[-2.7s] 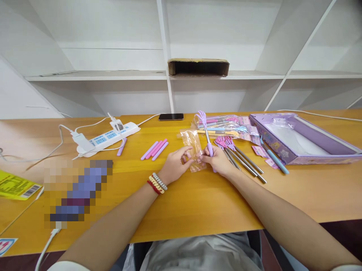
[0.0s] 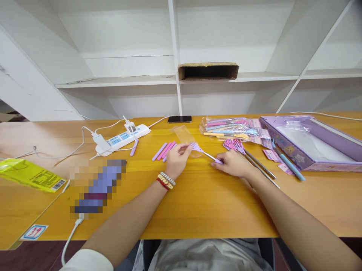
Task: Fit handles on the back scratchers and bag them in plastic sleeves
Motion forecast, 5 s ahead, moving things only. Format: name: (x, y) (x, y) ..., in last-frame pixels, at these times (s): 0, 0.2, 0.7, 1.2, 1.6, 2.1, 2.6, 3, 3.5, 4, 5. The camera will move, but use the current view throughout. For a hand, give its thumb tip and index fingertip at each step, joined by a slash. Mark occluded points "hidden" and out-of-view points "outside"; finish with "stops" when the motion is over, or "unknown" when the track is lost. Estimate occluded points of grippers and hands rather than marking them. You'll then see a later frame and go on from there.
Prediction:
purple back scratcher: (208, 155) (205, 154) (203, 155) (202, 152) (196, 149) (190, 147) (187, 139) (196, 140) (199, 141) (192, 152) (189, 138)
clear plastic sleeve: (186, 139) (177, 137) (173, 140) (186, 143) (175, 142) (177, 134) (185, 135) (195, 134) (199, 137) (192, 149) (186, 133)
left hand: (192, 148)/(191, 146) (189, 146)/(189, 143) (184, 138)/(183, 143) (199, 149)/(200, 149) (186, 141)/(186, 143) (204, 159)/(205, 158) (207, 163)/(209, 162) (210, 168)/(207, 169) (210, 168)/(211, 172) (202, 159)/(202, 166) (206, 158)/(206, 163)
right hand: (214, 164)/(222, 167) (208, 163)/(217, 168) (206, 163)/(214, 167) (206, 160)/(210, 165) (219, 171)/(213, 164) (211, 176)/(211, 169) (206, 168)/(207, 158) (204, 172)/(204, 149) (204, 178)/(205, 143) (203, 178)/(198, 158) (206, 165)/(206, 166)

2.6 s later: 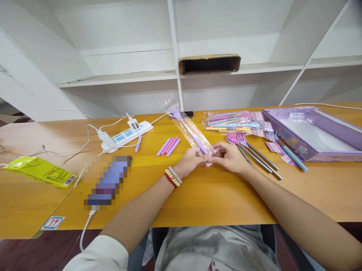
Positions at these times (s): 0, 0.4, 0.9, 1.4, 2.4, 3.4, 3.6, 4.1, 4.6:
purple back scratcher: (190, 133) (199, 134) (202, 135) (195, 145) (191, 132) (191, 132) (193, 131) (207, 130) (197, 131)
clear plastic sleeve: (188, 129) (198, 128) (202, 131) (195, 143) (188, 127) (187, 125) (191, 126) (207, 124) (192, 124)
left hand: (211, 156)/(212, 154) (213, 160)/(211, 162) (213, 160)/(214, 165) (205, 152)/(206, 159) (209, 151)/(209, 156) (212, 160)/(211, 162) (212, 162)/(213, 161) (212, 156)/(206, 151) (212, 161)/(203, 158)
right hand: (210, 161)/(210, 151) (207, 165)/(207, 142) (208, 170)/(208, 136) (206, 170)/(201, 152) (210, 158)/(209, 159) (209, 159)/(213, 156) (209, 160)/(208, 153) (211, 153)/(213, 157) (211, 156)/(210, 164)

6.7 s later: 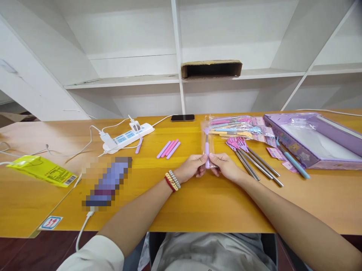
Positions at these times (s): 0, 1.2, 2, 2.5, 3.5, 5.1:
purple back scratcher: (207, 147) (202, 130) (231, 123) (232, 129) (217, 148) (201, 146)
clear plastic sleeve: (208, 141) (200, 124) (230, 121) (231, 129) (218, 145) (203, 143)
pink label card: (276, 154) (276, 154) (276, 154) (276, 154) (276, 154) (272, 145)
left hand: (208, 155)/(206, 167) (207, 155)/(204, 164) (191, 145)/(188, 148) (197, 158)/(200, 143) (197, 157)/(195, 158) (189, 149)/(188, 149)
right hand: (209, 155)/(213, 171) (209, 156)/(211, 166) (230, 139)/(227, 140) (223, 142)/(224, 142) (236, 137)/(237, 136) (265, 145)/(274, 144)

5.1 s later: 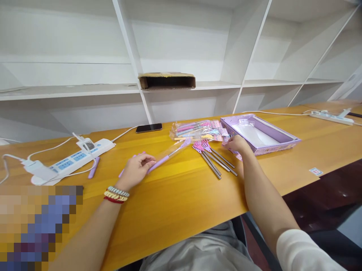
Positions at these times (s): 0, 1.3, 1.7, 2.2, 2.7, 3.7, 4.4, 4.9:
purple back scratcher: (169, 156) (170, 157) (169, 157) (169, 157) (169, 157) (188, 149) (185, 151) (178, 156)
clear plastic sleeve: (170, 153) (173, 153) (172, 153) (172, 153) (172, 153) (177, 156) (171, 159) (173, 156)
pink label card: (226, 145) (213, 128) (216, 126) (217, 127) (214, 129) (207, 131) (212, 130) (213, 131)
left hand: (156, 162)/(155, 162) (157, 163)/(156, 163) (157, 162)/(155, 162) (157, 162)/(155, 162) (156, 161)/(155, 161) (208, 148)/(200, 132) (208, 143)/(204, 130) (208, 142)/(204, 128)
right hand: (223, 145)/(229, 144) (211, 132)/(216, 133) (214, 129)/(216, 125) (214, 130)/(219, 128) (212, 131)/(219, 128) (207, 135)/(212, 129) (210, 134)/(215, 132) (211, 135)/(215, 132)

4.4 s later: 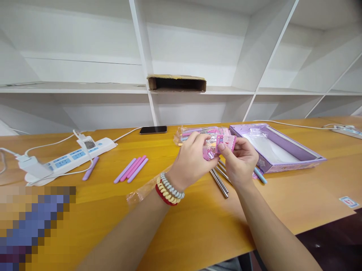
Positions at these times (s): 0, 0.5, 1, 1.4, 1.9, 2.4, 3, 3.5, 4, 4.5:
purple back scratcher: (189, 162) (181, 168) (178, 168) (178, 168) (178, 166) (178, 166) (178, 163) (177, 165) stops
clear plastic sleeve: (173, 170) (175, 168) (175, 166) (174, 166) (175, 165) stops
right hand: (222, 146)/(227, 143) (223, 147)/(227, 143) (218, 148)/(225, 138) (217, 150)/(227, 135) (217, 150)/(223, 134) (216, 150)/(223, 135) (217, 150)/(223, 136) (217, 149)/(224, 135) (224, 144)/(221, 141) (224, 144)/(219, 146)

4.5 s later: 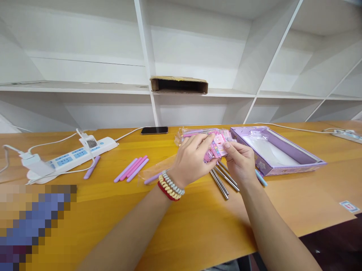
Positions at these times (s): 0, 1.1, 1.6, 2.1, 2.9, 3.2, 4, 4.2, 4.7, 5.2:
purple back scratcher: (178, 166) (190, 159) (185, 168) (179, 165) (153, 160) (168, 173) (178, 177) (172, 185) (169, 182) (167, 175)
clear plastic sleeve: (176, 163) (192, 156) (186, 165) (178, 161) (154, 160) (171, 170) (180, 172) (168, 179) (163, 176) (164, 168)
pink label card: (221, 145) (220, 142) (215, 150) (210, 154) (183, 165) (185, 160) (186, 162) (159, 165) (148, 165) (148, 138)
left hand: (216, 157)/(217, 136) (198, 171)/(193, 151) (156, 182)/(154, 184) (154, 171)/(148, 164) (124, 157)/(125, 154) (163, 190)/(171, 180) (171, 189)/(174, 182) (172, 198)/(178, 196) (171, 186)/(171, 186) (175, 182)/(170, 176)
right hand: (225, 145)/(220, 148) (221, 144)/(227, 145) (217, 147)/(222, 148) (208, 152)/(211, 154) (198, 159)/(201, 153) (180, 184)/(177, 168) (185, 180)/(179, 176) (178, 193)/(174, 183) (189, 194)/(181, 185) (185, 214)/(191, 202)

